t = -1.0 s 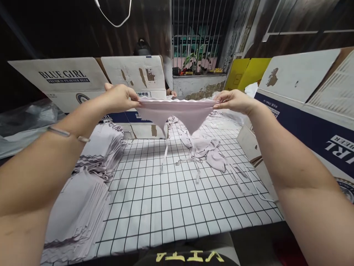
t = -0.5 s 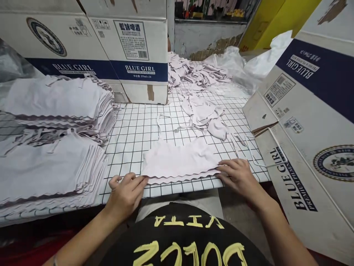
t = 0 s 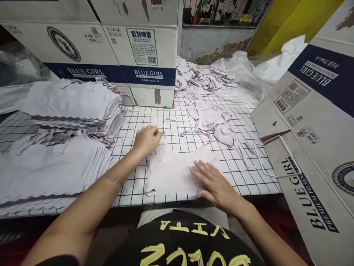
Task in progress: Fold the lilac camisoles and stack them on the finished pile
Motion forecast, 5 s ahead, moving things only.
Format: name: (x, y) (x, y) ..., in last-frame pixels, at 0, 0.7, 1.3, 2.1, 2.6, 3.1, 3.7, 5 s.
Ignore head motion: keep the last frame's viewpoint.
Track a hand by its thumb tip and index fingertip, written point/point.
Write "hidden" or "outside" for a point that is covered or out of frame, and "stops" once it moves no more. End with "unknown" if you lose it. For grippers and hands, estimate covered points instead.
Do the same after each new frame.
lilac camisole: (180, 172) (186, 174) (181, 174) (177, 183) (176, 180) (177, 177) (178, 177) (173, 179)
left hand: (164, 136)/(159, 140) (170, 172)/(173, 160) (169, 163)/(173, 161) (171, 138)/(174, 137) (168, 133)/(173, 134) (168, 167)/(166, 165) (170, 164)/(169, 166) (160, 176)/(161, 160)
right hand: (199, 194)/(193, 173) (160, 137)/(164, 134) (164, 103)/(165, 103) (171, 179)/(167, 177) (171, 171)/(171, 170) (174, 154)/(177, 154) (174, 161)/(172, 159) (198, 173)/(193, 160)

